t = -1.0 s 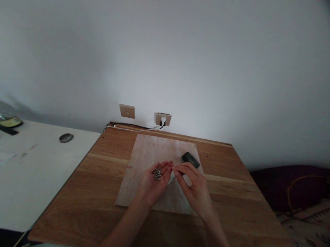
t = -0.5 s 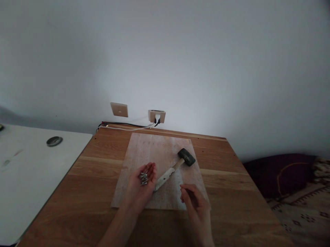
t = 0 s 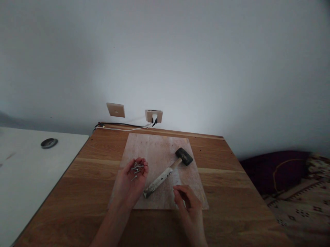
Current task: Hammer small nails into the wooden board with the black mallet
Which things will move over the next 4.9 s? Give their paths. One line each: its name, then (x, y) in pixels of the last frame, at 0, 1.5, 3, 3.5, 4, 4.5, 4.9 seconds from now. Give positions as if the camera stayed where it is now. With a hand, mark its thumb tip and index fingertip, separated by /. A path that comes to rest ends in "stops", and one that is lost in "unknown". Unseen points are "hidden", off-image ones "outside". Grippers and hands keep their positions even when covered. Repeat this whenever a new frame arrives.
pale wooden board: (159, 168) (159, 168) (159, 168) (159, 169) (158, 170) (130, 168) (121, 168)
bunch of small nails: (137, 169) (139, 168) (162, 161) (107, 162) stops
left hand: (135, 164)/(136, 161) (147, 160)/(145, 165) (159, 165)/(164, 161) (132, 186)/(133, 177) (123, 186)/(120, 176) (82, 180)/(83, 174) (68, 181)/(69, 175)
right hand: (176, 192)/(172, 191) (173, 191)/(170, 191) (179, 191)/(175, 189) (193, 188)/(190, 180) (189, 190)/(191, 179) (158, 190)/(163, 179) (149, 189)/(154, 178)

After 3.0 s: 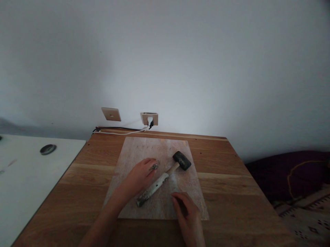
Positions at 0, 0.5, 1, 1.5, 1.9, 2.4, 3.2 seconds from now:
pale wooden board: (157, 174) (157, 174) (156, 174) (126, 172) (114, 172) (116, 172) (160, 181)
bunch of small nails: (154, 167) (161, 178) stops
left hand: (154, 171)/(160, 166) (126, 193)/(127, 183) (116, 192)/(115, 182) (76, 186)/(78, 180) (62, 187)/(65, 180) (71, 189)/(74, 182) outside
right hand: (175, 199)/(171, 197) (191, 195)/(188, 186) (188, 197)/(191, 185) (154, 197)/(160, 185) (144, 196)/(150, 183) (147, 198)/(151, 182) (201, 212)/(205, 193)

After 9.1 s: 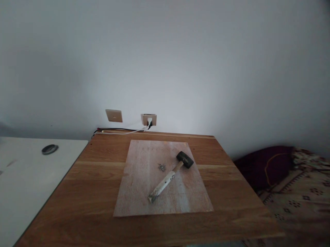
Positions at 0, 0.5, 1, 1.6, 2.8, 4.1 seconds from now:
black mallet with white handle: (174, 172) (174, 172) (174, 172) (188, 182) (194, 180) (194, 169)

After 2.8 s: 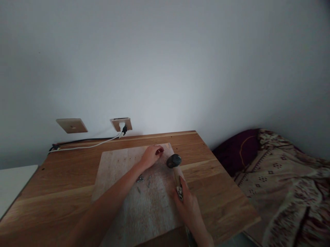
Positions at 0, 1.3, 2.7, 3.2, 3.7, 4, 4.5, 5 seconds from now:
black mallet with white handle: (179, 187) (178, 176) hidden (172, 175) (172, 176) (172, 177) (172, 177) (166, 173)
left hand: (160, 153)/(163, 152) (160, 155)/(163, 151) (153, 172)/(152, 170) (155, 161)/(158, 161) (153, 154)/(156, 154) (153, 155)/(156, 154) (153, 155)/(156, 153) (153, 156)/(156, 149)
right hand: (176, 188)/(177, 177) (170, 168)/(172, 172) unknown

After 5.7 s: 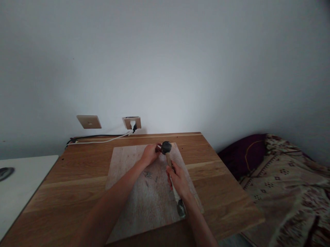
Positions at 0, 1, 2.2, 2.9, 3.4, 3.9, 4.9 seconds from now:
black mallet with white handle: (172, 172) (178, 184) (177, 182) (177, 183) (177, 183) (178, 183) (170, 172)
small nail: hidden hidden hidden (151, 147) (158, 150) (157, 151) (155, 149)
left hand: (158, 153)/(163, 147) (156, 153)/(160, 148) (146, 173)/(148, 174) (150, 151)/(150, 145) (157, 152)/(159, 152) (155, 153)/(158, 152) (153, 154)/(156, 149)
right hand: (166, 166)/(167, 170) (172, 174)/(174, 181) (172, 175)/(171, 177) (172, 175)/(171, 177) (172, 175)/(171, 176) (173, 175)/(171, 174) (165, 166)/(166, 171)

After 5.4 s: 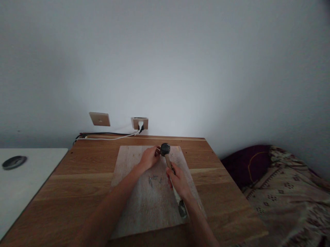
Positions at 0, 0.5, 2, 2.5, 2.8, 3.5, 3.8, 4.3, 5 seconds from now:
black mallet with white handle: (172, 174) (178, 183) (178, 186) (178, 186) (175, 183) (166, 174) (167, 173) (167, 174) (176, 187)
left hand: (158, 156)/(161, 150) (156, 160)/(159, 154) (154, 155)/(157, 156) (154, 155)/(156, 154) (154, 156)/(155, 153) (152, 156)/(154, 155) (152, 156)/(154, 155) stops
right hand: (166, 168)/(166, 172) (172, 176)/(172, 182) (172, 178)/(171, 181) (172, 178)/(171, 181) (170, 176)/(170, 181) (159, 168)/(160, 171) (161, 167)/(161, 170) (161, 169)/(160, 169) (171, 180)/(171, 172)

